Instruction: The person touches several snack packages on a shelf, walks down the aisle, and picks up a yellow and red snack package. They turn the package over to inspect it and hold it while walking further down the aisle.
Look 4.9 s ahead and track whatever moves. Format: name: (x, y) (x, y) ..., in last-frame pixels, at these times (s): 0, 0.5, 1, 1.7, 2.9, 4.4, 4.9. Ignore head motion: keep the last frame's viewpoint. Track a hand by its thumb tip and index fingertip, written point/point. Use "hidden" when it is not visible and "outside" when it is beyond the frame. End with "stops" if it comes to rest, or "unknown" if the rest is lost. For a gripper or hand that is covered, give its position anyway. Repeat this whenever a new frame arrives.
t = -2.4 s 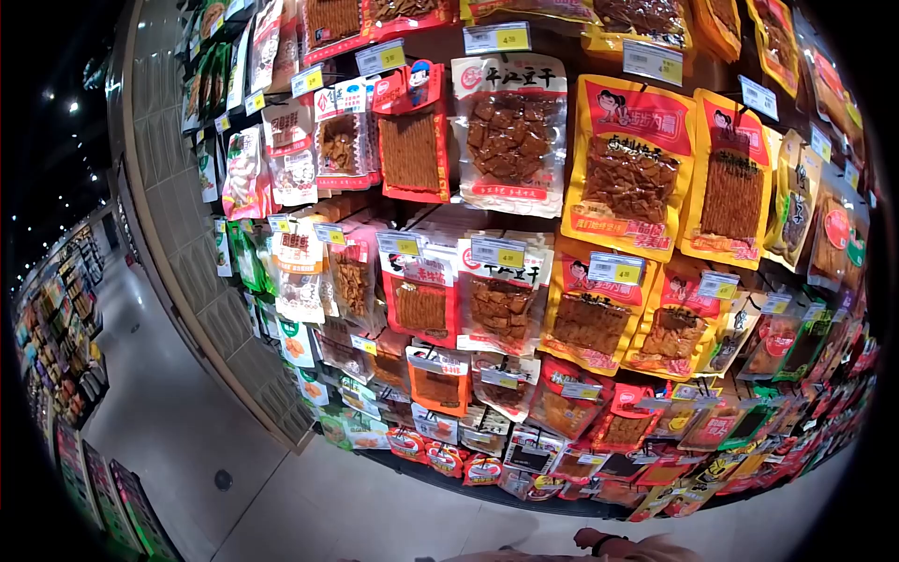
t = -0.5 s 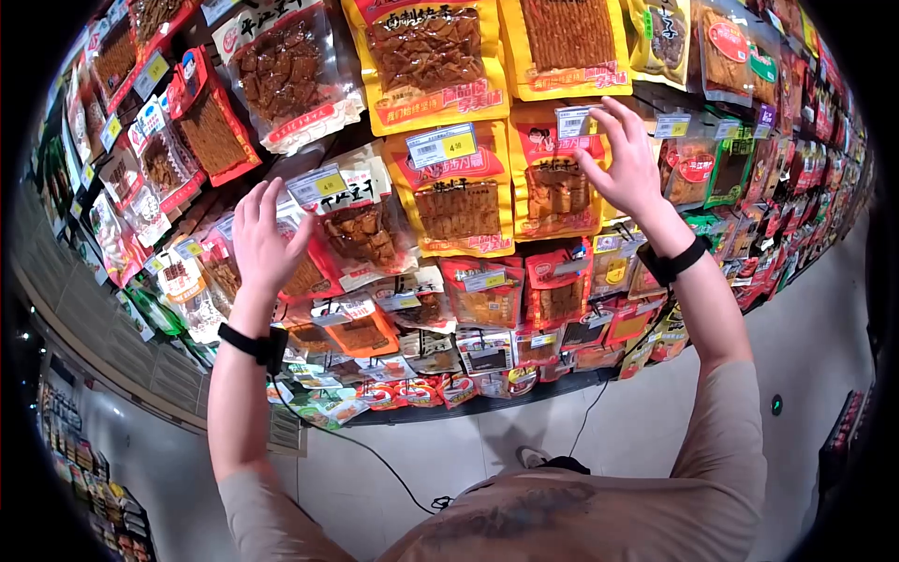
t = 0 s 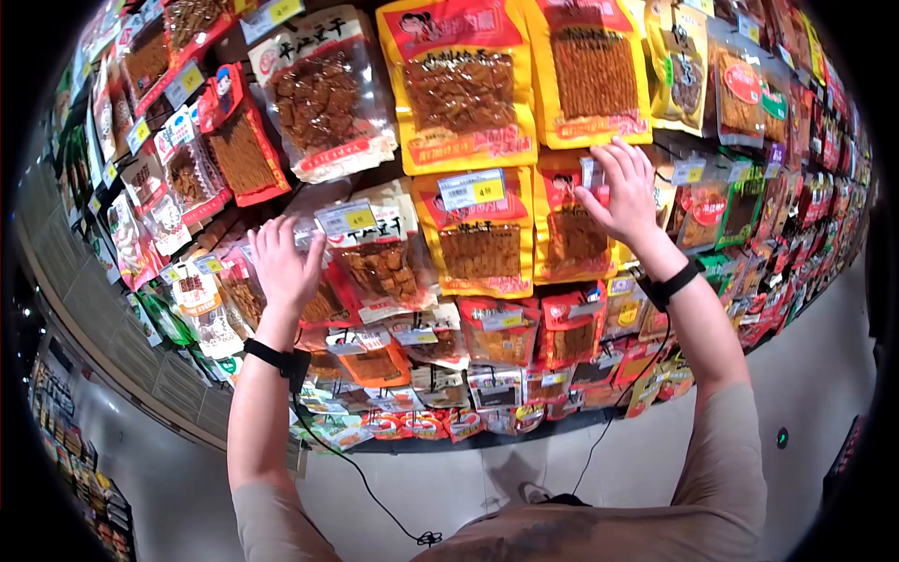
yellow and red snack package: (459, 84) (459, 84) (459, 84) (459, 84) (455, 82) (460, 206) (452, 251)
left hand: (316, 232)/(293, 213) (295, 233)/(267, 213) (297, 240)/(273, 231) (294, 237)/(273, 232) (302, 238)/(274, 236) (310, 239)/(266, 213) (480, 270)/(505, 248)
right hand: (582, 184)/(598, 145) (575, 182)/(597, 148) (578, 180)/(597, 150) (583, 181)/(598, 146) (483, 72)/(537, 38) (514, 125)/(502, 114) (517, 162)/(499, 147)

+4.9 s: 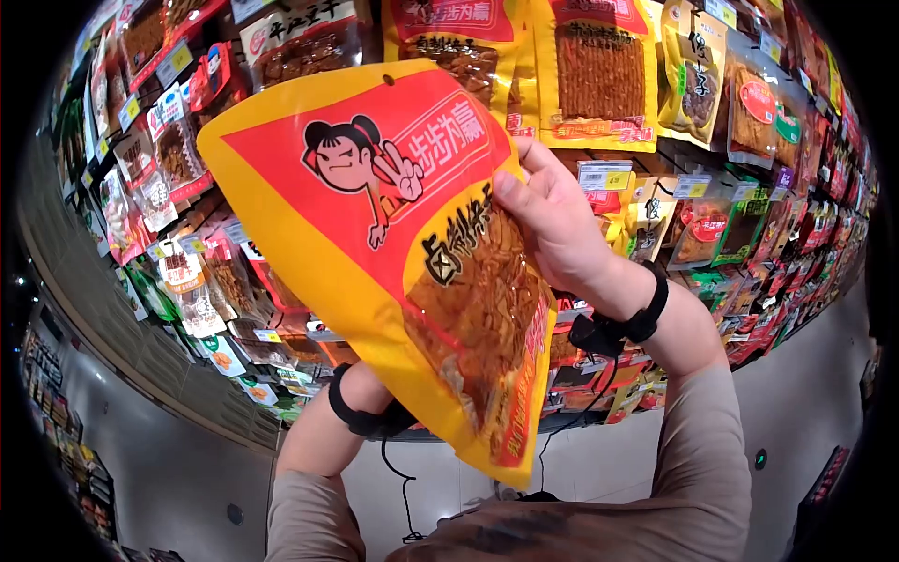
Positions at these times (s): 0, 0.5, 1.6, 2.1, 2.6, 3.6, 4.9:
yellow and red snack package: (428, 253) (585, 249) (429, 352) (464, 378) (462, 403) (453, 415) (456, 419)
left hand: (448, 283)/(485, 255) (548, 309)/(529, 242) (389, 377)/(396, 364) (423, 397)/(439, 385) (418, 405)/(439, 405) (437, 447)/(429, 431) (436, 452)/(429, 435)
right hand: (502, 165)/(485, 146) (601, 226)/(539, 210) (467, 385)/(461, 361) (499, 403)/(492, 389) (493, 423)/(489, 416) (484, 436)/(479, 428) (487, 442)/(481, 431)

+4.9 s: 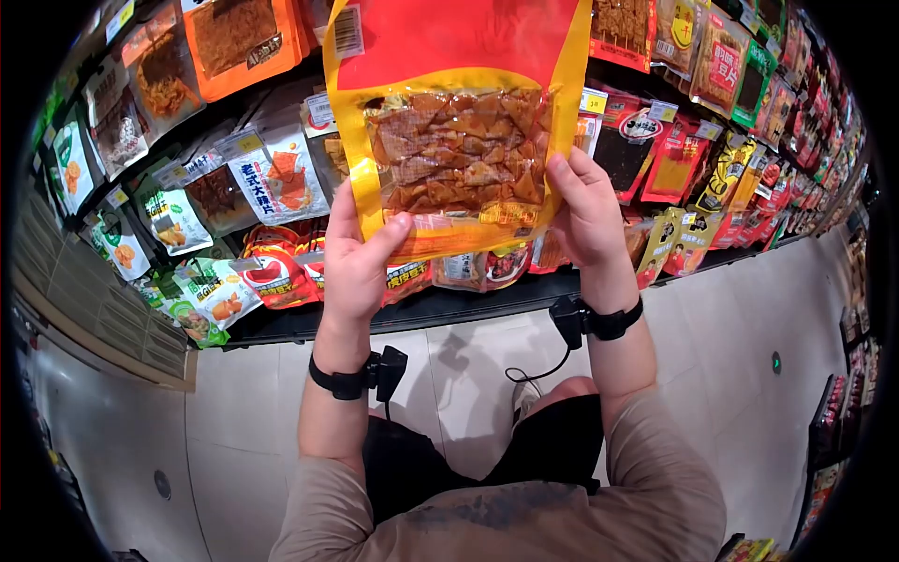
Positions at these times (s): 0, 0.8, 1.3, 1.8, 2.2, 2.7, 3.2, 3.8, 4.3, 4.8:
yellow and red snack package: (455, 112) (450, 154) (437, 163) (437, 167) (433, 171) (427, 176) (437, 176) (438, 183) (435, 185) (428, 188)
left hand: (403, 215)/(379, 162) (407, 247)/(381, 199) (398, 259)/(370, 212) (398, 265)/(373, 217) (396, 269)/(372, 222) (392, 277)/(367, 228) (406, 281)/(379, 229) (410, 282)/(381, 230) (403, 287)/(377, 236) (399, 289)/(370, 237)
right hand: (557, 153)/(530, 136) (553, 193)/(535, 169) (545, 198)/(525, 180) (537, 199)/(523, 185) (534, 200)/(519, 185) (528, 206)/(513, 192) (538, 207)/(524, 193) (538, 209)/(525, 197) (531, 213)/(517, 199) (523, 215)/(508, 201)

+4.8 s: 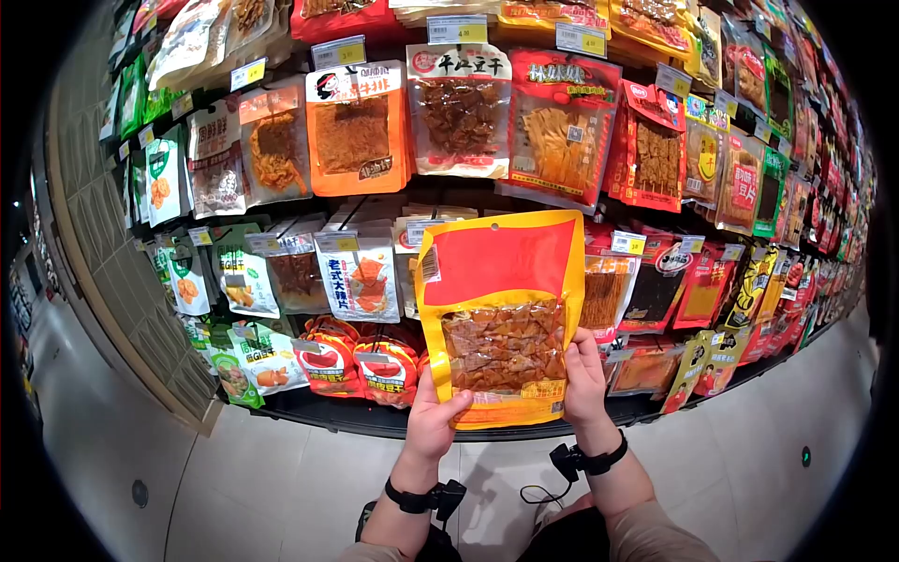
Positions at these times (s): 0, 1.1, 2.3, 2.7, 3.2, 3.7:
yellow and red snack package: (501, 316) (508, 320) (536, 302) (542, 305) (554, 300) hidden
left hand: (467, 393)/(449, 348) (475, 394)/(460, 352) (505, 380)/(490, 336) (509, 385)/(493, 338) (521, 381)/(505, 334) unknown
right hand: (572, 342)/(561, 331) (579, 345)/(569, 335) (608, 325)/(597, 313) (613, 330)/(603, 316) (622, 325)/(611, 313) unknown

